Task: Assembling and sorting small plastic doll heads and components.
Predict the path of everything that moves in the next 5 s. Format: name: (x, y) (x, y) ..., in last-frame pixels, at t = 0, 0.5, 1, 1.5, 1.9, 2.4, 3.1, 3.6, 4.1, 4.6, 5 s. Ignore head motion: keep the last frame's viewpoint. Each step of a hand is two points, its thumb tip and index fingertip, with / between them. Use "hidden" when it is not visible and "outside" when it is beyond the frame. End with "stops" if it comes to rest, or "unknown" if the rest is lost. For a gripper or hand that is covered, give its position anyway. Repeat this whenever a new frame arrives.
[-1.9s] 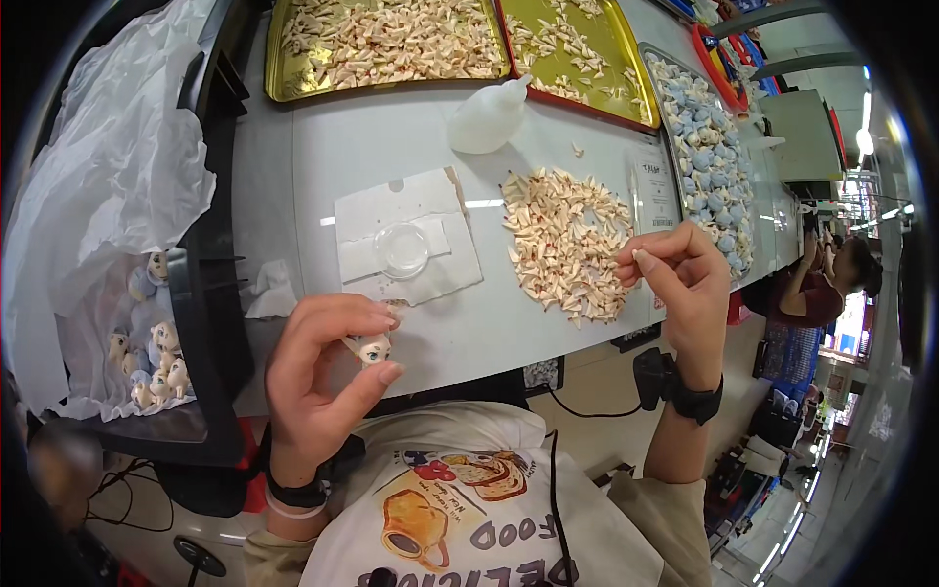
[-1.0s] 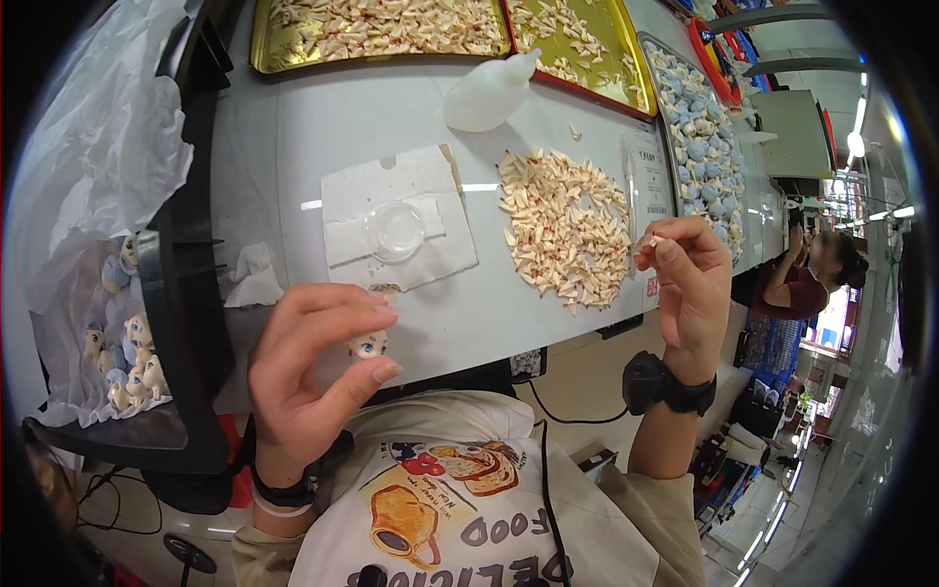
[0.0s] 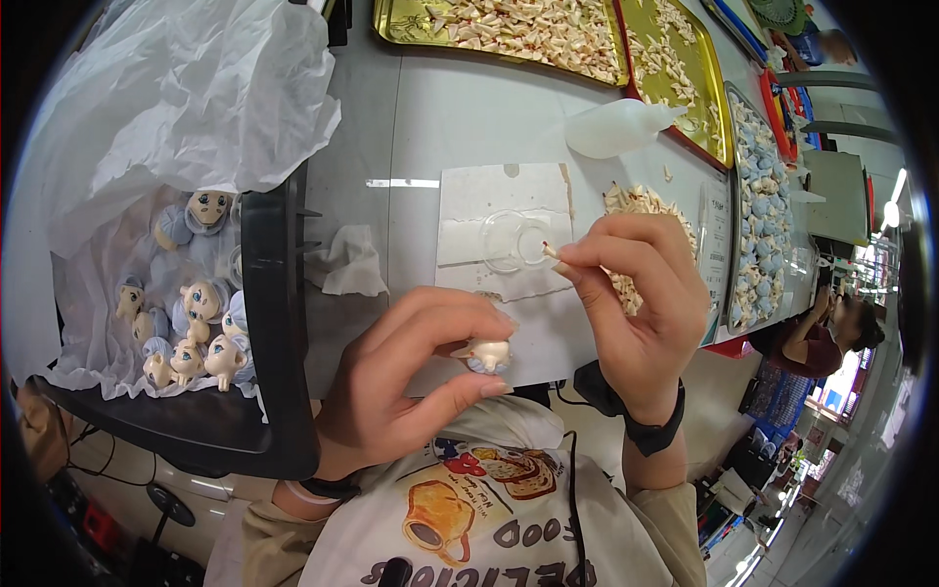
blue-haired doll head: (489, 355) (491, 351) (505, 376) (535, 404) (536, 406) (572, 400) hidden hidden hidden hidden hidden
small beige doll ear piece: (552, 252) (557, 253) (565, 373) (554, 401) (555, 404) hidden hidden hidden hidden hidden hidden
left hand: (482, 385)/(493, 330) (493, 390)/(500, 329) (511, 414)/(506, 346) (543, 439)/(540, 376) (543, 438)/(540, 378) (553, 414)/(573, 389) (310, 469)/(306, 465) (163, 307)/(152, 267) (174, 340)/(158, 318) (207, 373)/(200, 336) (209, 376)/(182, 333)
right hand: (574, 267)/(581, 254) (581, 271)/(587, 259) (574, 378)/(594, 369) (559, 408)/(582, 402) (563, 414)/(585, 405) (564, 436)/(584, 347) (769, 273)/(773, 256) (714, 314)/(723, 312) (710, 314)/(717, 311) (725, 311)/(731, 307) (728, 308)/(731, 301)

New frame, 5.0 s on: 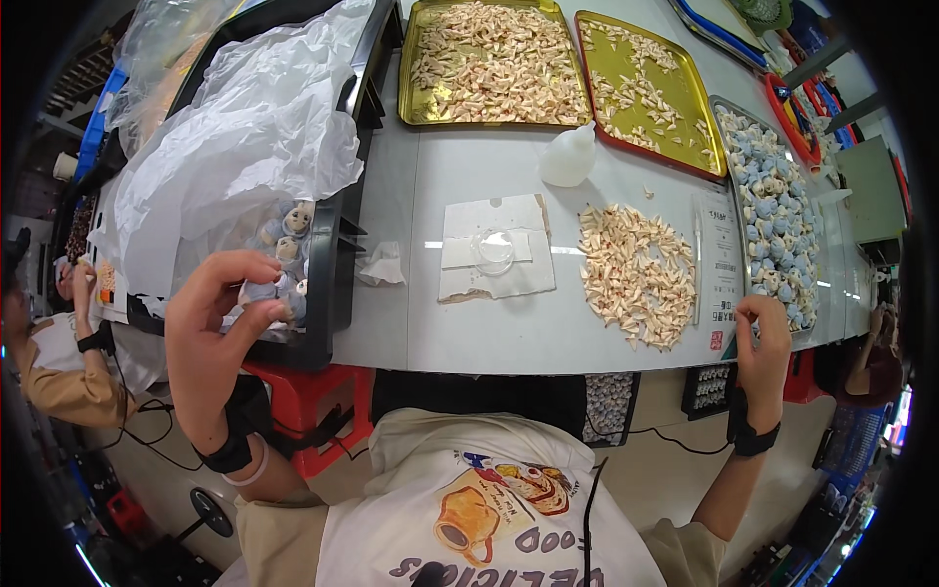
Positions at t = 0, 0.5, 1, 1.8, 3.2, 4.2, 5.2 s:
blue-haired doll head: (263, 291) (344, 353) (457, 405) (475, 349) (481, 340) (506, 372) (507, 372)
small beige doll ear piece: hidden hidden hidden (658, 245) (534, 319) (536, 388) (524, 378)
left hand: (279, 312)/(271, 278) (358, 446)/(362, 366) (461, 439)/(476, 390) (488, 379)/(486, 328) (488, 375)/(487, 322) (514, 406)/(506, 346) (520, 410)/(510, 349)
right hand: (746, 318)/(747, 309) (769, 306)/(769, 297) (776, 299)/(773, 285) (666, 249)/(673, 232) (549, 318)/(548, 297) (544, 390)/(551, 371) (566, 359)/(576, 340)

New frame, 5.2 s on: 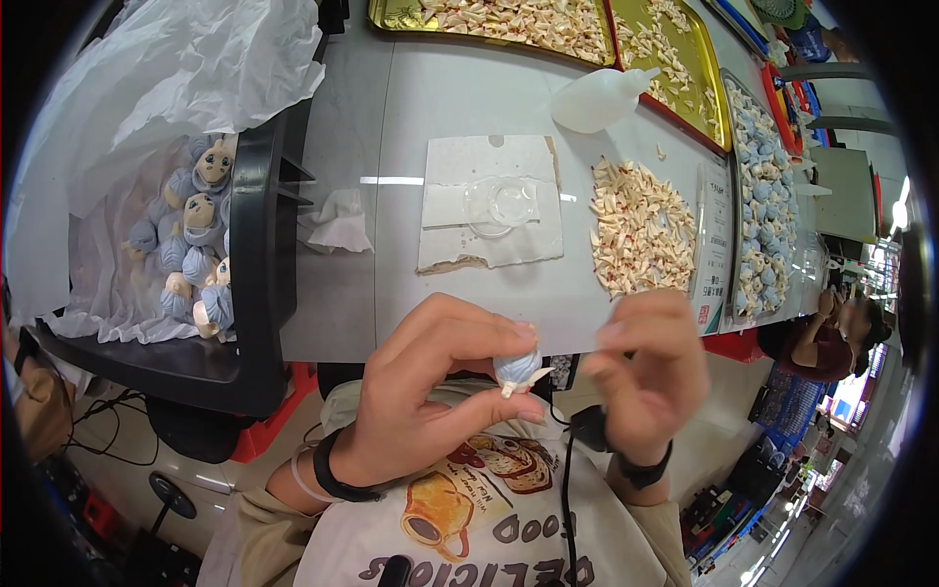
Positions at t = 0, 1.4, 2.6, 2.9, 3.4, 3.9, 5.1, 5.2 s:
blue-haired doll head: (516, 368) (485, 325) (484, 331) (480, 333) (481, 332) (491, 341) (498, 334) (490, 329)
small beige doll ear piece: (538, 376) (499, 334) (495, 342) (492, 343) (492, 342) (503, 351) hidden hidden
small beige doll ear piece: hidden (673, 255) (701, 282) (713, 279) (718, 288) (689, 274) (545, 210) (559, 232)
left hand: (531, 412)/(523, 342) (497, 351)/(506, 301) (489, 356)/(500, 309) (483, 356)/(496, 312) (489, 356)/(499, 308) (503, 369)/(511, 319) (502, 365)/(509, 312) (495, 366)/(502, 307)
right hand: (585, 350)/(608, 334) (677, 266)/(676, 257) (704, 298)/(699, 262) (722, 292)/(713, 252) (722, 302)/(726, 265) (687, 282)/(693, 266) (579, 235)/(581, 217) (586, 255)/(596, 236)

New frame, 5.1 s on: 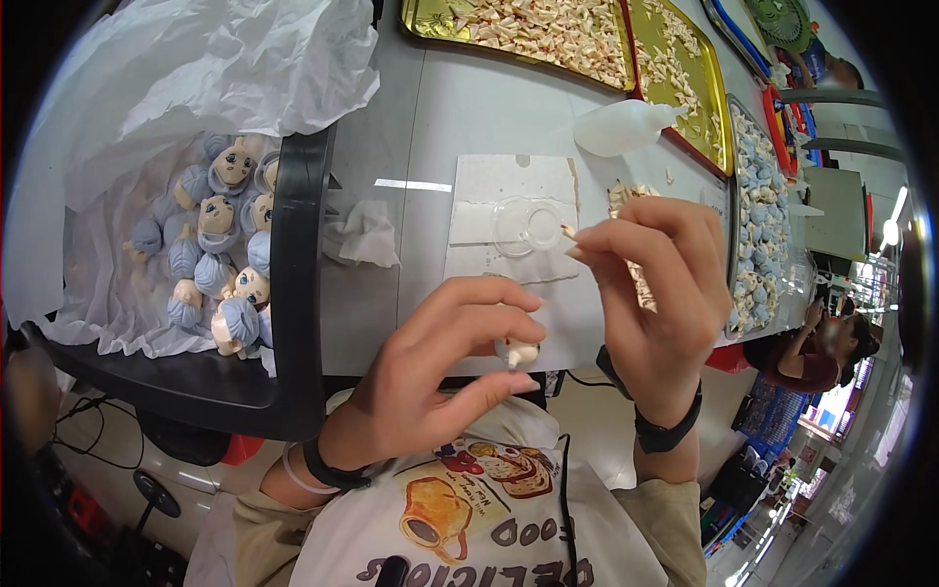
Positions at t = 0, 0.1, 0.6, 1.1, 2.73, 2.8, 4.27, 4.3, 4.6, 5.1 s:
blue-haired doll head: (518, 351) (510, 346) (505, 345) (504, 344) (492, 345) (492, 345) (765, 276) (761, 275) (759, 279) hidden
small beige doll ear piece: (569, 233) (583, 256) (550, 360) (525, 347) (512, 335) (512, 336) hidden hidden hidden hidden
left hand: (520, 380)/(530, 330) (512, 380)/(524, 325) (520, 392)/(511, 315) (520, 393)/(509, 314) (504, 395)/(473, 313) (503, 394)/(474, 313) (502, 358)/(511, 310) (500, 357)/(510, 312) (491, 359)/(500, 335) (489, 365)/(500, 352)
right hand: (597, 258)/(605, 244) (605, 278)/(619, 263) (551, 365)/(572, 355) (527, 355)/(546, 341) (510, 376)/(530, 340) (511, 375)/(529, 340) (769, 285)/(770, 264) (766, 285)/(768, 266) (761, 285)/(766, 266) (762, 154)/(764, 123)

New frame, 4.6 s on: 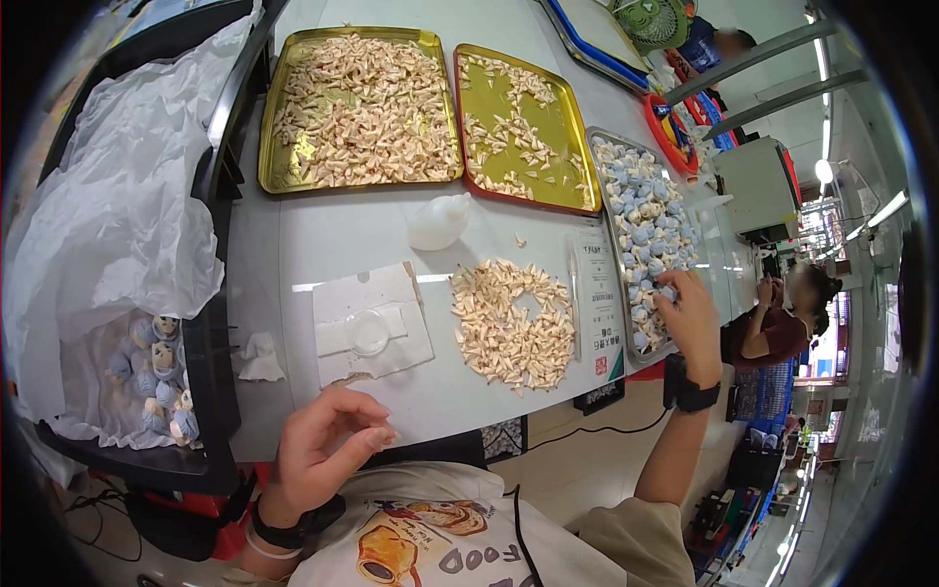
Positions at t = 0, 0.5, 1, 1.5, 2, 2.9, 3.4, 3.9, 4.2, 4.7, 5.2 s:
bunch of small beige plastic pieces: (511, 132) (511, 132) (516, 143) (505, 135) (505, 139) (512, 165) (521, 162) (511, 174) (518, 174) (528, 185) (524, 183)
left hand: (375, 436)/(379, 416) (374, 441)/(382, 429) (370, 446)/(384, 436) (374, 447)/(389, 441) (376, 447)/(393, 441) (373, 437)/(390, 431) (378, 432)/(393, 428) (380, 437)/(393, 436) (377, 433)/(390, 436) stops
right hand: (668, 296)/(669, 276) (626, 175)/(625, 142) (522, 89)/(539, 76) (483, 72)/(478, 64) (478, 83)/(463, 76) (490, 116)/(464, 92) (532, 113)/(528, 87) (523, 152)/(501, 129) (503, 131)/(483, 100) (559, 122)/(543, 102) (588, 172)/(566, 157)

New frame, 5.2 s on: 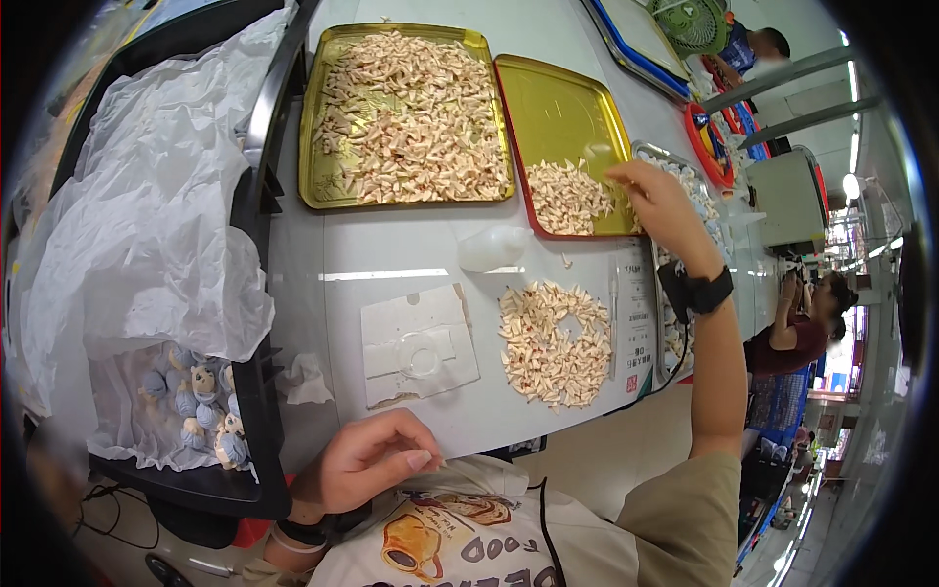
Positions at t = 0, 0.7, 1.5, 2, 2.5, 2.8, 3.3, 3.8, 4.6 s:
right hand: (633, 191)/(611, 173) (655, 235)/(631, 213) (635, 198)/(622, 183) (637, 213)/(623, 190) (639, 215)/(630, 209) (633, 206)/(625, 194) (610, 203)/(599, 190) (620, 190)/(608, 172) (581, 188)/(574, 152)

